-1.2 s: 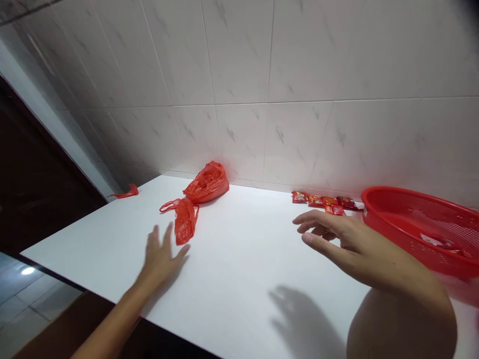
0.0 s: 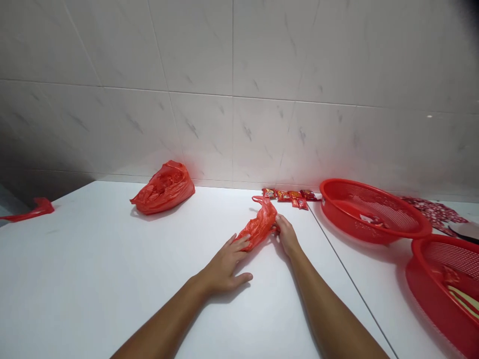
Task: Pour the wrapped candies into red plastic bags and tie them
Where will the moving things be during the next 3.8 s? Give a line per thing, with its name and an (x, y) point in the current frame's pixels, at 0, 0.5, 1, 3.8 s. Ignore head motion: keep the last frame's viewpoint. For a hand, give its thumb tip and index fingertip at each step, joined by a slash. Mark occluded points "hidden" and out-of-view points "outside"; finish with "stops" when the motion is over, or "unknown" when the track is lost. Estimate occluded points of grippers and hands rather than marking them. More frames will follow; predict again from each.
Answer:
red plastic bag: (258, 226) (255, 222) (248, 227) (231, 254)
left hand: (252, 280)/(258, 259) (235, 246)/(234, 248) (235, 239)/(231, 225) (229, 267)/(227, 238)
right hand: (274, 216)/(269, 214) (279, 215)/(278, 211) (258, 234)/(249, 221) unknown

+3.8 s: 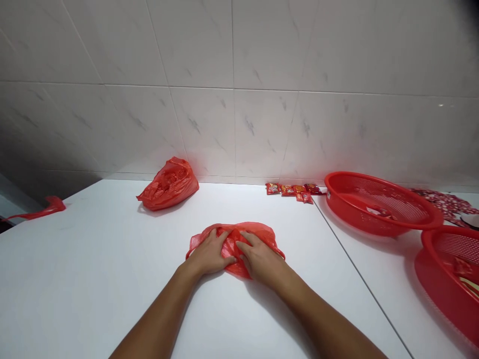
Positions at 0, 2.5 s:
red plastic bag: (236, 246) (263, 265)
left hand: (234, 260)/(231, 232) (251, 294)/(261, 254)

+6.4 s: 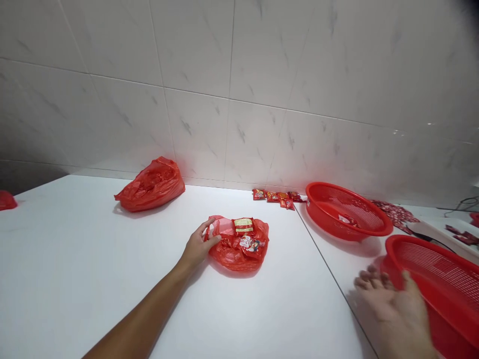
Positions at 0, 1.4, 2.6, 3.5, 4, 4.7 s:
red plastic bag: (238, 246) (259, 217) (271, 241) (260, 240) (259, 236) (252, 223)
left hand: (224, 234)/(217, 219) (214, 165)/(204, 160) (261, 209)/(262, 208) (269, 216)/(275, 200) (267, 205)/(274, 199) (218, 206)/(214, 210)
right hand: (390, 265)/(384, 273) (301, 174)/(298, 172) (266, 194)/(266, 218) (268, 212)/(266, 211) (271, 201)/(274, 209) (286, 214)/(293, 222)

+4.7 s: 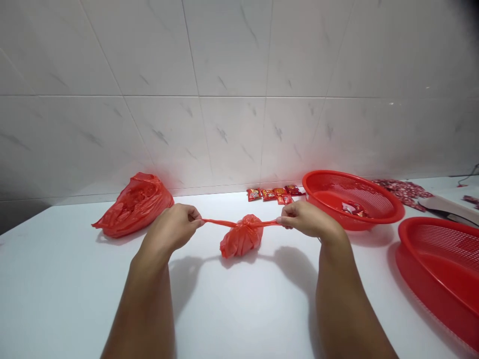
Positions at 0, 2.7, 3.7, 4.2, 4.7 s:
left hand: (201, 224)/(198, 229) (154, 313)/(152, 283) (232, 234)/(219, 221) unknown
right hand: (280, 220)/(289, 228) (368, 192)/(360, 201) (242, 231)/(253, 217) unknown

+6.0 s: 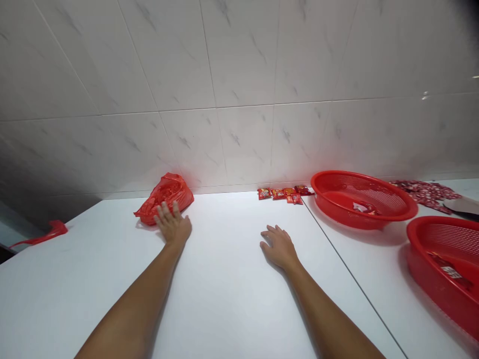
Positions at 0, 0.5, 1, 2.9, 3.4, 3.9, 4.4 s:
bundle of red plastic bags: (165, 198) (190, 212) (232, 228) (238, 228) (229, 223) (195, 206) (180, 203)
red plastic bag: hidden hidden hidden (287, 226) (268, 260) (286, 213) (264, 230)
left hand: (190, 217)/(177, 204) (211, 235)/(214, 231) (229, 221)/(232, 222) (291, 280)/(295, 286) (257, 242)/(257, 230) (197, 229)/(192, 214) (261, 242)/(257, 225)
right hand: (264, 243)/(262, 235) (267, 236)/(264, 235) (260, 235)/(263, 221) unknown

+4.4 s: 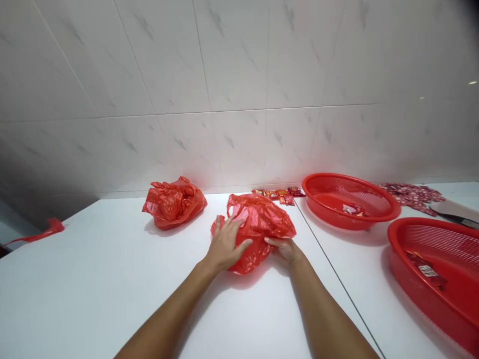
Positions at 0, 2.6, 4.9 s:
red plastic bag: (253, 229) (247, 257) (252, 263)
red plastic colander basket: (438, 271) (438, 271) (338, 197)
left hand: (250, 241)/(247, 224) (236, 276)/(242, 265) (234, 288)/(241, 243)
right hand: (266, 237)/(260, 226) (257, 252)/(259, 237) (356, 250)/(354, 246)

